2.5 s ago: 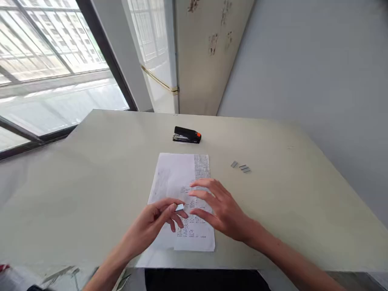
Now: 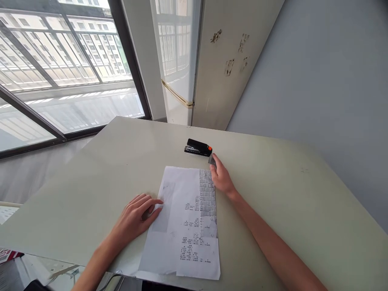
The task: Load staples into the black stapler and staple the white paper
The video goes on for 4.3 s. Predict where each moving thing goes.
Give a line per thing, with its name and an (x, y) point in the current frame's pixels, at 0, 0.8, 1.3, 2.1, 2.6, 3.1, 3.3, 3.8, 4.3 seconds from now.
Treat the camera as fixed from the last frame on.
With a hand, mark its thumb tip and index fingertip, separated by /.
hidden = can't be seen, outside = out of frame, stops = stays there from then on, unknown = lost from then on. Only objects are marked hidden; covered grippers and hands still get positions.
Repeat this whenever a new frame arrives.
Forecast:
black stapler: (198, 148) (224, 146) (257, 192) (259, 191) (261, 192) (263, 193) stops
small staple strip: (213, 163) (213, 165) (213, 165) (216, 166) hidden hidden hidden hidden (189, 199)
left hand: (180, 204)/(183, 201) (177, 203)/(181, 200) (225, 166)/(228, 165) (243, 156)/(246, 161) (259, 196)/(254, 189) (247, 194)/(241, 190) (239, 188)/(235, 184) (219, 192)/(229, 180) (210, 203)/(216, 193)
right hand: (232, 160)/(232, 150) (246, 144)/(246, 143) (278, 192)/(272, 187) (288, 186)/(278, 189) (287, 190)/(278, 187) (283, 198)/(278, 191) stops

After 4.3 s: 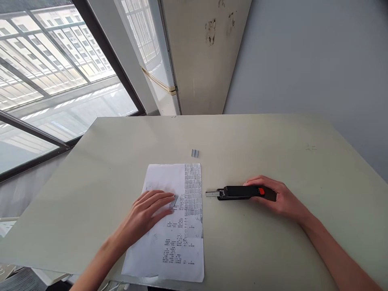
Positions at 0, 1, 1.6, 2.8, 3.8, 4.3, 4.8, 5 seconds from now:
black stapler: (246, 192) (245, 191) (246, 191) (240, 192) (240, 189) (235, 194) (235, 201) (235, 202)
white paper with writing: (170, 218) (170, 218) (170, 218) (170, 218) (173, 218) (178, 213) (184, 215) (183, 217)
small staple strip: (174, 201) (208, 192) (210, 192) hidden hidden hidden hidden hidden
left hand: (190, 206)/(196, 194) (225, 192)/(228, 188) (228, 194)/(230, 188) (233, 194)/(230, 182) (179, 263)/(199, 246) (178, 258)/(200, 243) (198, 267)/(215, 245) outside/(222, 243)
right hand: (271, 192)/(265, 184) (270, 192)/(265, 184) (270, 191)/(265, 184) (265, 190)/(261, 183) (266, 189)/(263, 181) (262, 194)/(260, 185) (259, 201)/(256, 191) (261, 202)/(257, 193)

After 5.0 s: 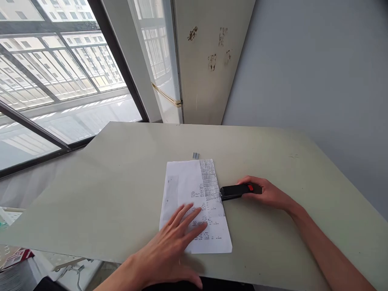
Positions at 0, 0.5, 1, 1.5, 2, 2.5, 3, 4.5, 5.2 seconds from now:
black stapler: (239, 191) (234, 192) (230, 195) (228, 195) (227, 196) (232, 195) (231, 195) (247, 194) (238, 192)
left hand: (222, 275)/(230, 219) (239, 226)/(246, 202) (241, 220)/(247, 199) (241, 220)/(248, 198) (241, 220)/(247, 198) (241, 219)/(247, 199) (242, 218)/(248, 198) (242, 219)/(247, 196) (236, 215)/(244, 198)
right hand: (262, 188)/(258, 184) (242, 167)/(234, 164) (236, 171)/(232, 168) (234, 173)/(232, 169) (235, 173)/(231, 169) (238, 171)/(232, 169) (236, 172)/(232, 169) (234, 176)/(231, 167) (260, 180)/(252, 178)

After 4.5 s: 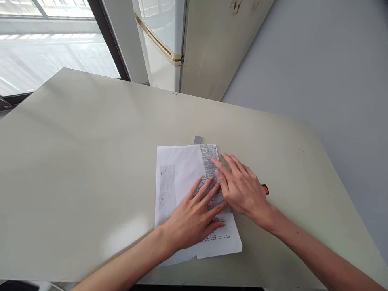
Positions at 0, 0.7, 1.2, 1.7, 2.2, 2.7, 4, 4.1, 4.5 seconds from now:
black stapler: (252, 191) (240, 187) (246, 186) (246, 183) (244, 177) (244, 178) (280, 171) (283, 169) (276, 166)
white paper with writing: (194, 199) (188, 196) (184, 193) (184, 190) (181, 185) (173, 189) (241, 190) (254, 183) (276, 178)
left hand: (244, 219)/(253, 194) (238, 215)/(249, 196) (235, 214)/(244, 191) (236, 213)/(246, 184) (234, 205)/(245, 186) (226, 206)/(242, 189) (258, 200)/(267, 182) (275, 193)/(279, 179) (282, 180)/(288, 172)
right hand: (238, 169)/(232, 156) (271, 177)/(258, 172) (271, 191)/(270, 181) (272, 190)/(271, 181) (274, 189)/(271, 178) (276, 190)/(271, 177) (316, 187)/(313, 176) (319, 187)/(315, 175) (311, 182)/(308, 170)

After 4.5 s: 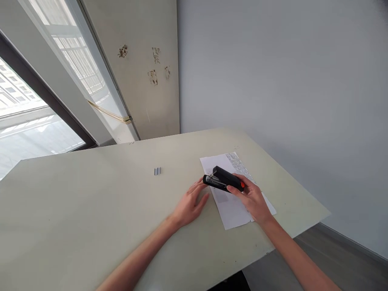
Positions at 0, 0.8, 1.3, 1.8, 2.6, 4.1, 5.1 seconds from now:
black stapler: (224, 180) (181, 194) (181, 193) (181, 194) (163, 205) (164, 173) (163, 169)
white paper with writing: (235, 189) (243, 193) stops
small staple strip: hidden hidden hidden (155, 197) (136, 209) (140, 210) (212, 180)
left hand: (229, 191)/(233, 181) (170, 183)/(175, 184) (168, 183)/(173, 185) (160, 181)/(167, 181) (164, 187)/(169, 184) (160, 187)/(171, 180) (164, 185)/(177, 183)
right hand: (248, 183)/(248, 173) (203, 191)/(201, 184) (211, 180)/(203, 178) (204, 192)/(201, 185) (199, 202)/(181, 206) (186, 169)/(191, 162) (231, 178)/(231, 172)

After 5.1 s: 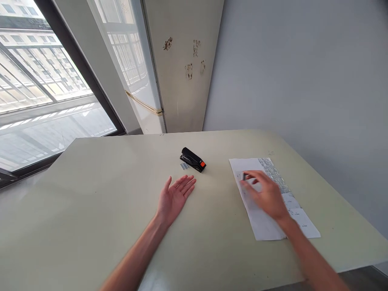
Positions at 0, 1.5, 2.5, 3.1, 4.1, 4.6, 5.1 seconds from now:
black stapler: (193, 160) (193, 160) (193, 160) (196, 157) (231, 188) stops
white paper with writing: (271, 196) (256, 199) (195, 226) (187, 219) stops
small staple strip: (244, 176) (297, 173) stops
left hand: (194, 172)/(206, 173) (199, 173)/(204, 173) (206, 208)/(212, 194) (208, 209)/(215, 191) (197, 207)/(207, 192) (208, 206)/(211, 181) (210, 200)/(215, 179)
right hand: (263, 177)/(262, 171) (290, 222)/(289, 200) (251, 198)/(245, 193) (219, 160)/(221, 157) (257, 188)/(250, 181) stops

